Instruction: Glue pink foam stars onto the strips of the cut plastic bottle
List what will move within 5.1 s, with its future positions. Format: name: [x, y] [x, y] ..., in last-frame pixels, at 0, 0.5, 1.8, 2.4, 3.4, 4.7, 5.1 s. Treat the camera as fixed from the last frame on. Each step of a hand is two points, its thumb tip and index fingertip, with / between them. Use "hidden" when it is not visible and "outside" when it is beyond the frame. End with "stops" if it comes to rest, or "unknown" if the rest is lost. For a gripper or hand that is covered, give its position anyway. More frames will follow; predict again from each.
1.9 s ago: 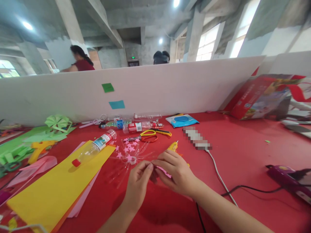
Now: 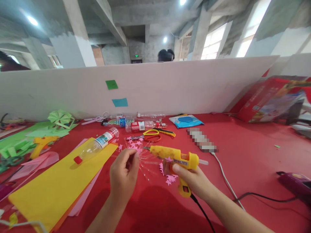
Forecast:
yellow hot glue gun: [174, 157] [171, 160] [170, 159] [176, 147] [171, 147] stops
pink foam star: [139, 151] [139, 155] [139, 154] [147, 158] [159, 171] [144, 154] [144, 153]
left hand: [137, 154]/[138, 155] [139, 156]/[140, 157] [138, 156]/[140, 158] [145, 162]/[148, 164] [157, 171]/[156, 177] [140, 155]/[142, 155] [141, 155]/[143, 155]
right hand: [170, 164]/[166, 170] [167, 166]/[169, 179] [164, 165]/[167, 175] [170, 154]/[174, 156] [163, 170]/[160, 172] [145, 154]/[147, 155] [146, 154]/[147, 156]

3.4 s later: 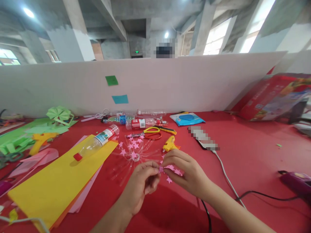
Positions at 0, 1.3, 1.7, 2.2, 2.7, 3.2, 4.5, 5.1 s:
pink foam star: [161, 169] [145, 151] [145, 151] [145, 151] [145, 152] [146, 152] [144, 151] [135, 155]
left hand: [159, 170]/[158, 175] [141, 153]/[144, 153] [142, 153]/[144, 153] [142, 153]/[144, 153] [142, 153]/[144, 153] [142, 153]/[145, 153] [141, 153]/[143, 153] [135, 153]/[135, 148]
right hand: [165, 168]/[162, 171] [147, 151]/[148, 153] [147, 152]/[148, 154] [149, 153]/[149, 154] [147, 152]/[148, 153] [147, 152]/[148, 153] [146, 150]/[147, 153] [152, 147]/[147, 143]

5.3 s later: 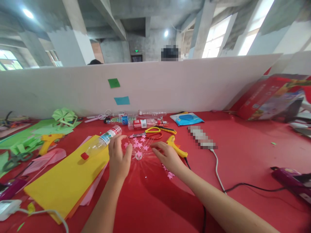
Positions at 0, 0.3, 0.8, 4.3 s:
clear plastic bottle top cut into strips: [138, 156] [138, 156] [138, 156] [147, 158]
left hand: [129, 144]/[127, 139] [118, 139]/[118, 137] [123, 136]/[122, 136] [146, 159]/[145, 150]
right hand: [153, 149]/[150, 149] [153, 154]/[149, 159] [164, 143]/[166, 148] [156, 158]/[152, 157]

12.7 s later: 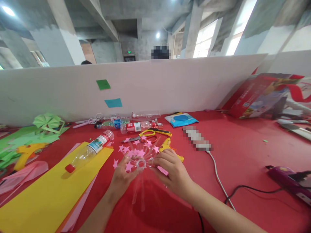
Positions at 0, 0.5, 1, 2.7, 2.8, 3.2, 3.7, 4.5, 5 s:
clear plastic bottle top cut into strips: [141, 164] [139, 162] [147, 170] [136, 163] [135, 164] stops
left hand: [139, 166]/[138, 160] [137, 165]/[135, 157] [145, 173]/[140, 160] unknown
right hand: [152, 165]/[149, 167] [155, 166]/[152, 168] [155, 166]/[151, 170] [159, 165]/[156, 165] [156, 167]/[152, 164] [156, 165]/[151, 171] [159, 155]/[160, 157] [160, 158]/[167, 166] [162, 165]/[164, 171]

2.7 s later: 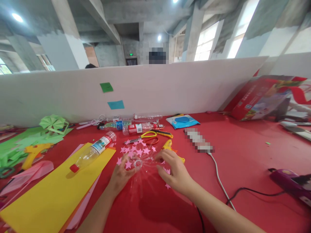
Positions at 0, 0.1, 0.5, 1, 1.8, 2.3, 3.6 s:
right hand: [161, 166]/[157, 166] [158, 168]/[154, 165] [157, 166]/[153, 172] [160, 156]/[161, 158] [161, 159]/[168, 168] [164, 166]/[166, 172] [159, 180]/[153, 180]

